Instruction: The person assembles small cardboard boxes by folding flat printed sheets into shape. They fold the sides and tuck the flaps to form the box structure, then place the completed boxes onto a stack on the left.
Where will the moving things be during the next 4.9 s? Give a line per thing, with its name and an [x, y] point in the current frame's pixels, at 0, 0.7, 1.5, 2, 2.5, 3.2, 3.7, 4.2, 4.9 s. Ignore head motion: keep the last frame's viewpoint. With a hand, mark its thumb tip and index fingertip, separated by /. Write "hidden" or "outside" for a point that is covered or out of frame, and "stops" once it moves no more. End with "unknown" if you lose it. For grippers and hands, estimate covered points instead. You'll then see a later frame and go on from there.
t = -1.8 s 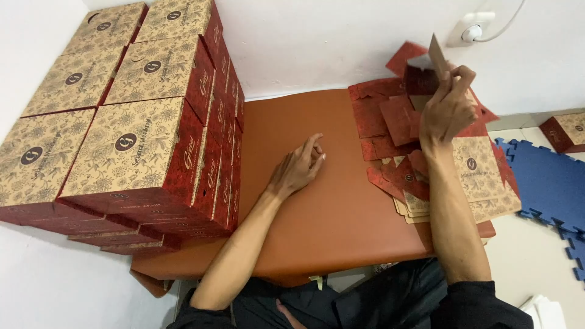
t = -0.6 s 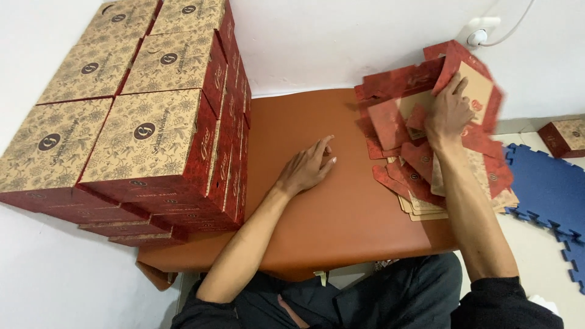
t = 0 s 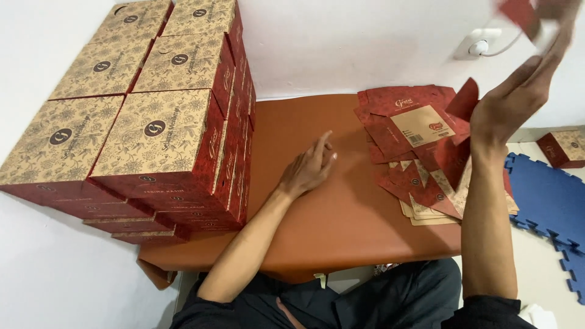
red and tan cardboard box: [521, 64] [338, 140] [323, 121] [323, 137] [326, 131] [329, 134] [326, 132] [328, 132] [320, 131]
left hand: [335, 156]/[330, 133] [299, 159]/[293, 119] [290, 138]/[288, 136] [311, 163]/[276, 143] [313, 154]/[304, 156] [315, 168]/[318, 158] [304, 170]/[316, 137] [320, 201]/[309, 166] [313, 158]/[287, 138]
right hand: [541, 57]/[574, 24] [353, 99]/[366, 100] [351, 138]/[370, 97] [352, 147]/[360, 113] [344, 164]/[338, 160] [339, 182]/[331, 163] [341, 175]/[333, 146] [345, 197]/[344, 165] [341, 152]/[363, 128]

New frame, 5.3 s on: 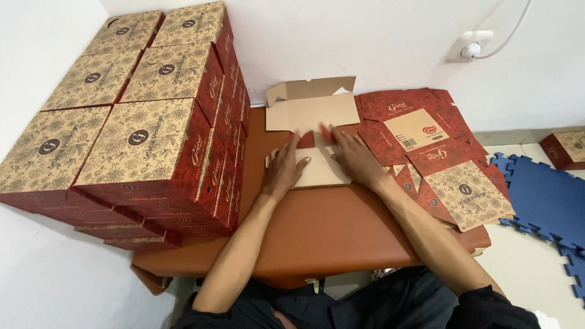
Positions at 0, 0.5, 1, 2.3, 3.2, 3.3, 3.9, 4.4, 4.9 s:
red and tan cardboard box: [313, 134] [315, 142] [315, 145] [318, 146] [312, 149] [312, 151] [304, 155] [305, 165] [303, 169]
left hand: [308, 158]/[299, 132] [315, 165]/[304, 136] [305, 165]/[301, 155] [308, 164]/[274, 122] [324, 175]/[313, 150] [317, 164]/[312, 154] [305, 159]/[296, 158] [300, 176]/[304, 153] [298, 169]/[314, 157]
right hand: [332, 156]/[328, 126] [322, 168]/[327, 155] [351, 155]/[342, 152] [346, 147]/[352, 147] [330, 170]/[328, 146] [327, 169]/[327, 151] [328, 169]/[332, 162] [327, 166]/[326, 158] [330, 176]/[325, 164]

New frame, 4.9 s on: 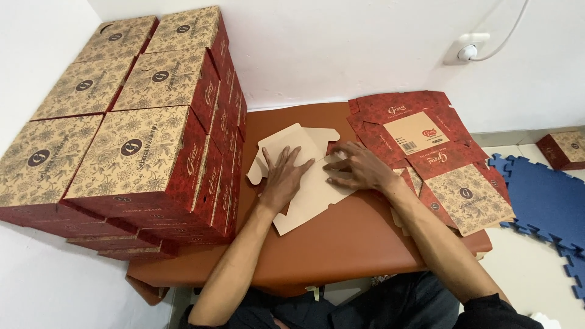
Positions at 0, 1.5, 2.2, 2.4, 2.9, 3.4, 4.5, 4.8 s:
red and tan cardboard box: [302, 174] [313, 157] [312, 159] [314, 159] [311, 157] [307, 154] stops
left hand: [297, 174]/[312, 162] [310, 177]/[293, 154] [297, 160]/[274, 143] [287, 141]/[270, 132] [306, 174]/[306, 158] [313, 166]/[302, 150] [292, 145]/[273, 144] [304, 194]/[303, 178]
right hand: [329, 181]/[324, 168] [340, 141]/[339, 124] [323, 171]/[316, 159] [323, 169]/[316, 158] [320, 170]/[316, 155] [335, 153]/[337, 147] [316, 181]/[305, 167] [316, 186]/[306, 172]

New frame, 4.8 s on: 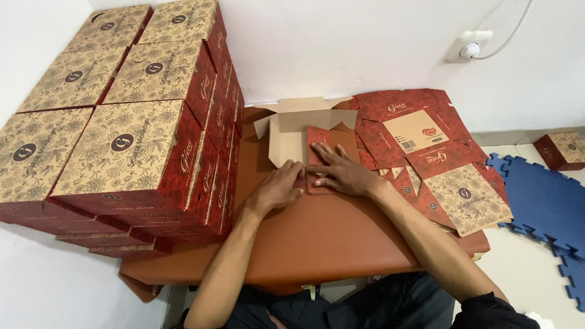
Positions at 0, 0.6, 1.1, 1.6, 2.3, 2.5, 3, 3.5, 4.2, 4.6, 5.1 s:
red and tan cardboard box: [306, 148] [306, 147] [311, 141] [305, 136] [305, 146] [310, 151] [341, 133] [348, 135] [350, 138] [351, 137] [341, 133]
left hand: [301, 192]/[300, 176] [287, 193]/[305, 179] [292, 161]/[279, 159] [265, 144]/[257, 145] [319, 183]/[319, 165] [321, 202]/[321, 178] [313, 188]/[319, 184] [284, 175]/[291, 165] [312, 160]/[316, 149] [319, 166]/[319, 152] [296, 152]/[296, 150]
right hand: [314, 185]/[303, 170] [331, 184]/[333, 164] [340, 175]/[344, 156] [338, 158]/[349, 131] [340, 150]/[351, 122] [345, 143]/[354, 118] [386, 126]/[387, 105] [325, 188]/[323, 158] [328, 157]/[328, 157] [322, 163]/[322, 158] [356, 180]/[346, 158]

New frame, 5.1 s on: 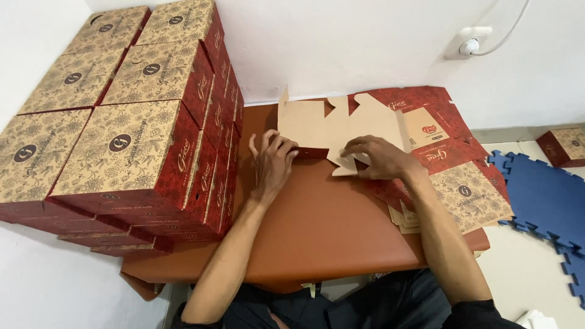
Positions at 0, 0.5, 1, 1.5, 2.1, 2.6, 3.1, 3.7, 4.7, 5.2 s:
red and tan cardboard box: [340, 131] [339, 132] [339, 132] [339, 132] [337, 131] [333, 131] [312, 129] [314, 137] [304, 135] [307, 136]
left hand: [295, 151]/[296, 149] [306, 157]/[306, 153] [312, 158]/[312, 153] [312, 160]/[313, 154] [314, 162]/[313, 156] [316, 165]/[316, 155] [311, 160]/[309, 150] [309, 175]/[310, 168] [312, 160]/[305, 146] [316, 163]/[308, 144]
right hand: [355, 178]/[345, 156] [334, 147]/[334, 139] [332, 149]/[331, 145] [330, 157]/[330, 150] [327, 164]/[330, 160] [327, 165]/[330, 158] [318, 162]/[319, 146] [353, 134]/[348, 124] [331, 154]/[343, 150] [329, 158]/[335, 147]

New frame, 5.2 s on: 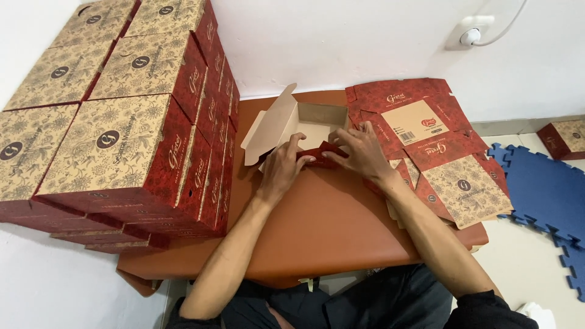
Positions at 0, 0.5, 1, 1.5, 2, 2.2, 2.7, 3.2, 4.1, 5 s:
red and tan cardboard box: [303, 131] [304, 128] [304, 124] [303, 129] [327, 153] [324, 157] [314, 138] [315, 144] [311, 151] [307, 152]
left hand: [313, 158]/[304, 139] [312, 149]/[314, 136] [306, 159]/[303, 155] [305, 155]/[317, 146] [298, 160]/[307, 169] [274, 138]/[276, 120] [268, 134]/[269, 116] [282, 145]/[283, 118] [310, 168]/[313, 143] [304, 169]/[315, 146]
right hand: [326, 153]/[332, 142] [327, 152]/[332, 139] [334, 152]/[339, 139] [319, 161]/[322, 149] [365, 110]/[360, 105] [356, 116]/[359, 109] [358, 119]/[361, 110] [344, 136]/[340, 114] [329, 169]/[317, 140] [329, 159]/[317, 142]

